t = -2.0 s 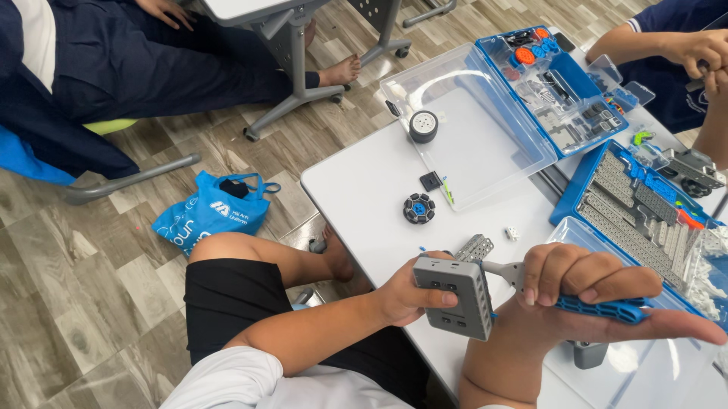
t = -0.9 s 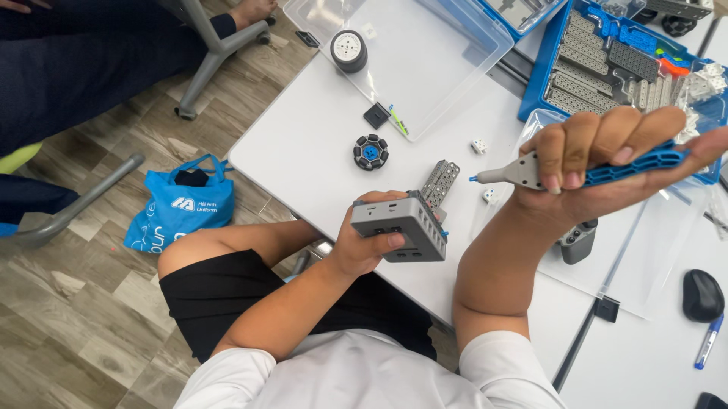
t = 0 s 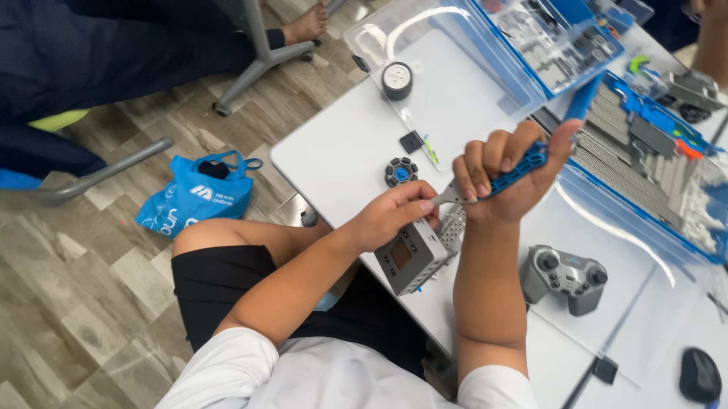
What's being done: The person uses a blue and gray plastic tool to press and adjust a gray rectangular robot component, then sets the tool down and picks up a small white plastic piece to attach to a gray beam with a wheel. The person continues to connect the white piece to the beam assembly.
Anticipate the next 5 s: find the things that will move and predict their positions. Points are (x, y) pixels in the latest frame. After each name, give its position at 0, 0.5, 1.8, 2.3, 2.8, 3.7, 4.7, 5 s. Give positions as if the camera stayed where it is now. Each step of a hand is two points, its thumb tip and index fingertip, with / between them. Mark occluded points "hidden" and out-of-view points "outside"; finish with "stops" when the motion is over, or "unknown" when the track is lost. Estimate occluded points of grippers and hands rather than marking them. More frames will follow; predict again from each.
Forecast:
blue and gray pin puller tool: (495, 182) (498, 155) (561, 156) (574, 161) (573, 149) (617, 214) (595, 199) (643, 270)
gray rectangular robot brain: (409, 256) (405, 246) (75, 163) (84, 159) (93, 158) hidden (498, 121) (533, 89)
small blue connector pin: hidden hidden hidden hidden hidden hidden (525, 172) (576, 137)
left hand: (427, 204)/(436, 213) (417, 190)/(425, 204) (1, 162)/(19, 150) (13, 155)/(29, 144) (29, 150)/(47, 145) (429, 119)/(429, 121) (493, 14)/(501, 75) outside/(512, 57)
right hand: (583, 132)/(512, 174) (605, 125)/(528, 130) (649, 122)/(593, 135) (666, 138)/(610, 148) (658, 136)/(610, 139) outside/(665, 207) (677, 235)/(675, 190) (678, 284)/(664, 263)

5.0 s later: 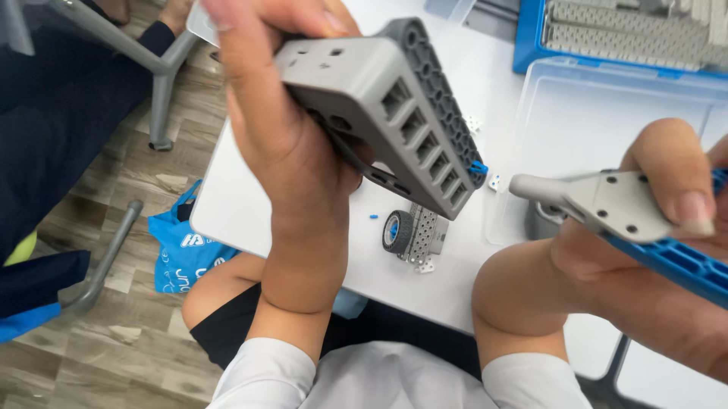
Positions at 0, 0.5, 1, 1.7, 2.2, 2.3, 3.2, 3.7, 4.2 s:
blue and gray pin puller tool: (665, 222) (654, 207) (639, 167) (596, 123) (621, 144) (620, 150) (643, 124) (645, 122) (651, 172)
gray rectangular robot brain: (381, 119) (378, 89) (372, 81) (364, 86) (381, 110) (396, 111) (429, 125) (431, 121) (433, 116)
small blue connector pin: (479, 168) (477, 130) (466, 123) (439, 122) (460, 146) (468, 140) (500, 137) (501, 144) (502, 150)
left hand: (201, 42)/(324, 78) (190, 17)/(310, 44) (197, 19)/(309, 44) outside/(323, 38) (257, 15)/(352, 67) (277, 25)/(363, 73) (314, 75)/(374, 102) (329, 53)/(391, 89) (317, 33)/(388, 79)
right hand: (722, 238)/(694, 199) (681, 248)/(694, 219) outside/(699, 151) outside outside/(719, 110) outside/(718, 124) outside outside outside

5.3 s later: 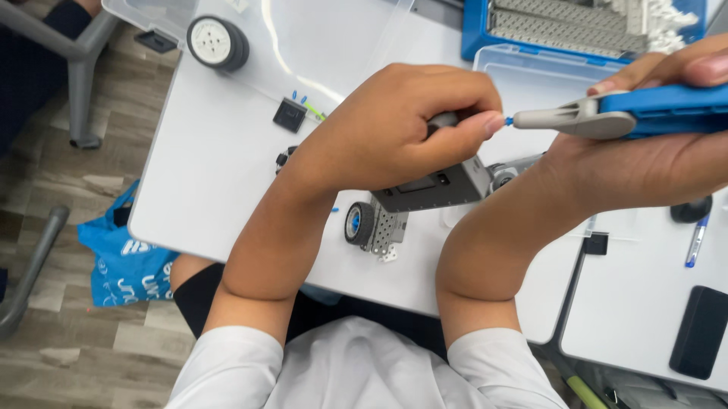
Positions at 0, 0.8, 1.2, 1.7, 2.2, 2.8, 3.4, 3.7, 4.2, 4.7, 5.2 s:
blue and gray pin puller tool: (637, 116) (561, 43) (532, 15) (496, 26) (475, 44) (461, 58) (461, 48) (434, 45) (245, 104) (231, 140) (225, 169)
gray rectangular robot brain: (438, 176) (350, 104) (328, 106) (365, 47) outside (417, 27) (427, 49) (411, 68) stops
small blue connector pin: (508, 120) (397, 29) hidden hidden hidden hidden hidden hidden hidden hidden hidden
left hand: (491, 131)/(480, 127) (384, 40)/(375, 41) (331, 45)/(319, 52) outside outside (392, 27)/(389, 5) (399, 45)/(406, 10) (435, 108)/(446, 27) (222, 164)/(203, 131) (182, 198)/(165, 159) (186, 219)/(167, 214)

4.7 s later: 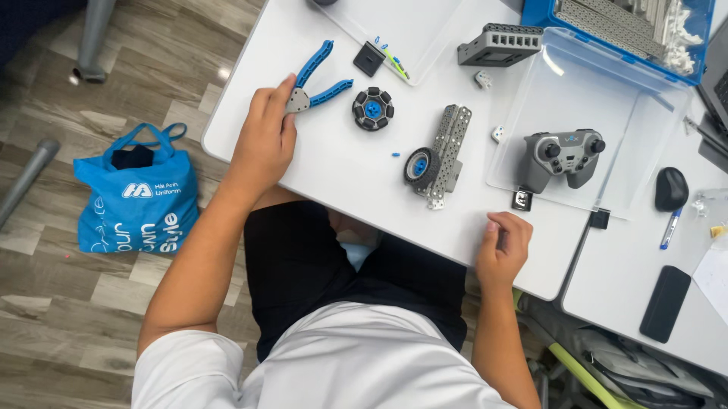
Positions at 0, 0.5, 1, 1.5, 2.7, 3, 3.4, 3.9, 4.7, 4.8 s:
blue and gray pin puller tool: (309, 90) (303, 115) (334, 79) stops
gray beam assembly with motor and white connectors: (447, 155) (447, 155) (447, 155) (474, 141) (492, 95) (464, 93) (505, 82) (497, 94) (508, 102) (510, 102)
black tire wheel with blue hub: (421, 167) (421, 167) (421, 167) (449, 178) (494, 114) (468, 119) (490, 114) (518, 107) hidden hidden
flat gray perforated beam: (440, 147) (440, 147) (440, 147) (469, 138) (513, 103) (471, 96) hidden hidden hidden hidden
left hand: (293, 120)/(292, 77) (294, 140)/(278, 132) (339, 122)/(330, 104) (485, 112)/(478, 106) (488, 64)/(492, 86) (444, 31)/(472, 64) (513, 80)/(511, 40) (495, 87)/(519, 38) (504, 106)/(553, 78) (503, 107)/(552, 79)
right hand: (492, 217)/(491, 210) (489, 202)/(489, 199) (476, 146)/(493, 135) (487, 127)/(494, 115) (521, 118)/(550, 95) (485, 111)/(503, 94) (503, 111)/(535, 104) (508, 106)/(533, 71) (511, 111)/(530, 76) (511, 113)/(530, 76)

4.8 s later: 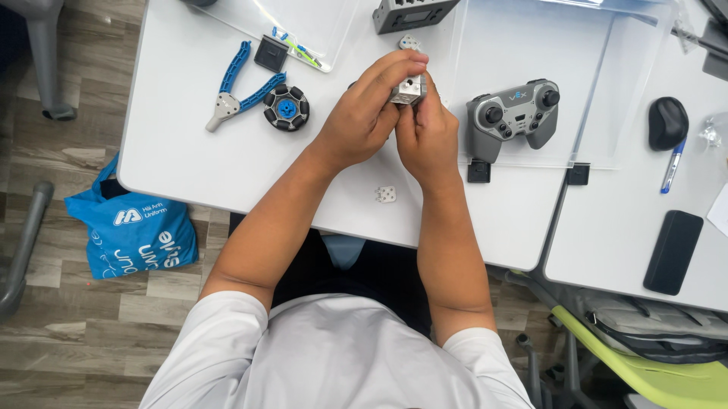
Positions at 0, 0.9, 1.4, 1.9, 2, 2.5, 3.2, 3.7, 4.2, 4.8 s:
gray beam assembly with motor and white connectors: (407, 91) (382, 101) (363, 84) (373, 80) (373, 85) (366, 80) (387, 84) (332, 69) (321, 59) (359, 80)
black tire wheel with blue hub: hidden (400, 101) (383, 86) (393, 87) (400, 86) (411, 103) (406, 120) (507, 115) (361, 102) (370, 107)
flat gray perforated beam: hidden (458, 97) (443, 94) (392, 117) stops
left hand: (388, 101)/(420, 66) (373, 91)/(392, 57) (361, 58)/(359, 38) (368, 62)/(379, 36) (363, 58)/(377, 34) (350, 50)/(368, 41) (380, 65)/(381, 62) (305, 26)/(326, 28) (276, 24)/(304, 28) (331, 39)/(353, 41)
right hand: (409, 102)/(416, 61) (480, 84)/(481, 63) (436, 73)/(458, 46) (407, 86)/(416, 62) (395, 94)/(407, 65) (384, 89)/(405, 57) (385, 120)/(406, 95) (498, 95)/(503, 82) (344, 118)/(363, 63) (369, 124)/(389, 81)

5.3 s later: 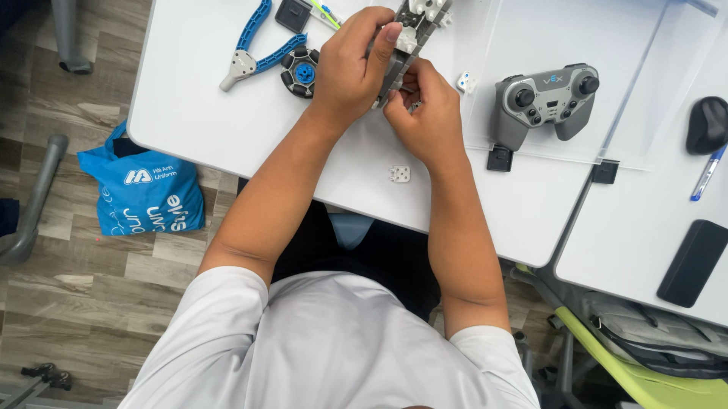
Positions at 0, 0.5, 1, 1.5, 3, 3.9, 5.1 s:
gray beam assembly with motor and white connectors: (405, 45) (412, 44) (417, 45) (422, 46) (398, 49) (405, 55) (419, 54)
left hand: (396, 30)/(394, 23) (406, 37)/(394, 24) (409, 46)/(397, 27) (416, 51)/(400, 29) (390, 22)/(394, 18) (397, 27)/(397, 30) (399, 35)/(403, 33)
right hand: (393, 92)/(396, 68) (395, 89)/(396, 69) (398, 94)/(398, 81) (393, 89)/(398, 74) (391, 99)/(403, 66) (389, 104)/(398, 83) (393, 109)/(398, 85)

